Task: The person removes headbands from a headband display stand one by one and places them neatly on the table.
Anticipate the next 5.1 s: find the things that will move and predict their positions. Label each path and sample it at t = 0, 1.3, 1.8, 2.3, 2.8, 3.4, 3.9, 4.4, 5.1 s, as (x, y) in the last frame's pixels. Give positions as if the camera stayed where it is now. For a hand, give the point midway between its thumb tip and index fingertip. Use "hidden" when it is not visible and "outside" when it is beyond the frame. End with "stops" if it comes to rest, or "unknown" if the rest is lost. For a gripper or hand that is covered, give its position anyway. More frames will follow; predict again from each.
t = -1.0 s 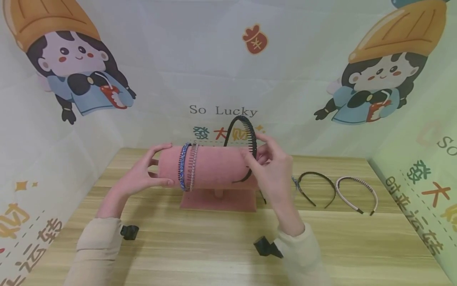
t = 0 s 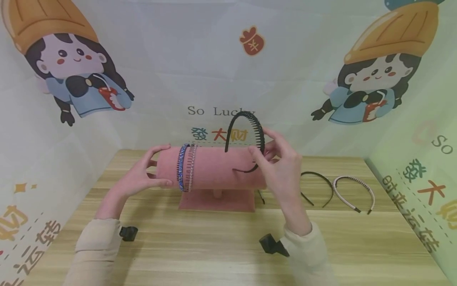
black toothed headband: (248, 141) (245, 160) (266, 187) (288, 210) (291, 226) (285, 230) (282, 230) stops
right hand: (247, 138) (261, 147) (274, 163) (289, 182) (291, 200) (285, 207) (281, 208) stops

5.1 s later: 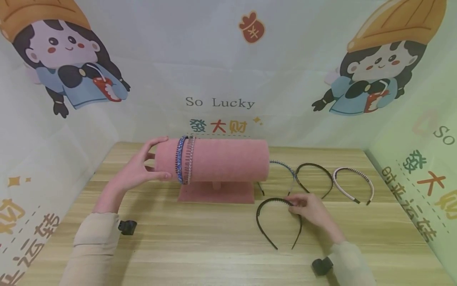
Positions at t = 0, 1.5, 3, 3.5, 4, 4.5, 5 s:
black toothed headband: (279, 219) (281, 221) (289, 218) stops
right hand: (277, 199) (278, 201) (285, 175) (264, 149) (230, 141) (204, 139) (188, 142)

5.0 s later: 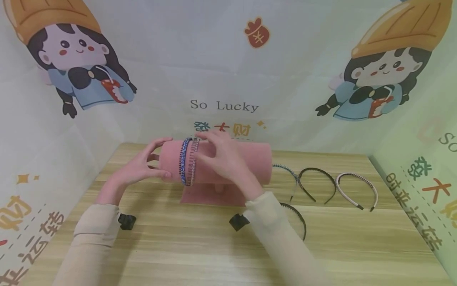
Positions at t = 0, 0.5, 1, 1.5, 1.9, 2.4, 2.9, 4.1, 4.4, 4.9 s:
pale pink wire comb headband: (192, 161) (193, 160) (195, 160) (205, 158) (207, 158) (216, 158) (223, 156) (238, 152) (241, 152) (244, 151)
right hand: (192, 144) (189, 149) (190, 154) (197, 149) (201, 151) (209, 154) (218, 152) (239, 147) (243, 145) (248, 144)

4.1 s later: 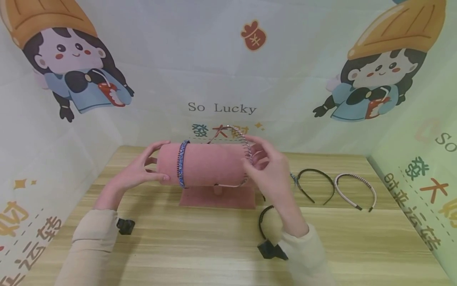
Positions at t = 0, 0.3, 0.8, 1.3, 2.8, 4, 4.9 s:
pale pink wire comb headband: (236, 154) (239, 154) (242, 153) (245, 153) (255, 153) (259, 169) (275, 181)
right hand: (237, 149) (241, 147) (245, 146) (249, 146) (267, 147) (270, 152) (280, 157)

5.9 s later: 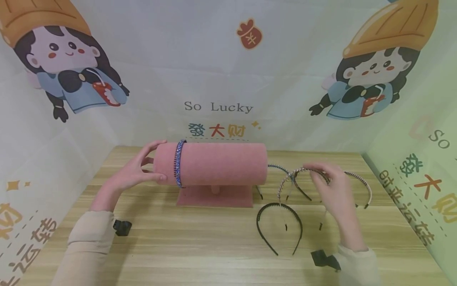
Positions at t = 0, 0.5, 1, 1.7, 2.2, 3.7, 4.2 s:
pale pink wire comb headband: (301, 193) (321, 202) (331, 213) (330, 224) stops
right hand: (298, 166) (315, 175) (320, 185) (315, 196) (313, 200) stops

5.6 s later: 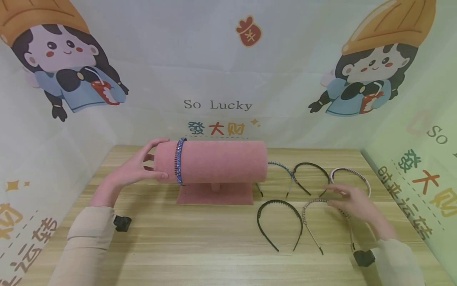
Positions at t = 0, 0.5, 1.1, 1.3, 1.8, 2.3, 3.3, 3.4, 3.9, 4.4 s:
right hand: (313, 191) (309, 179) (295, 162) (289, 157) (261, 145) (224, 141) (180, 142) (178, 144) (172, 152) (178, 154)

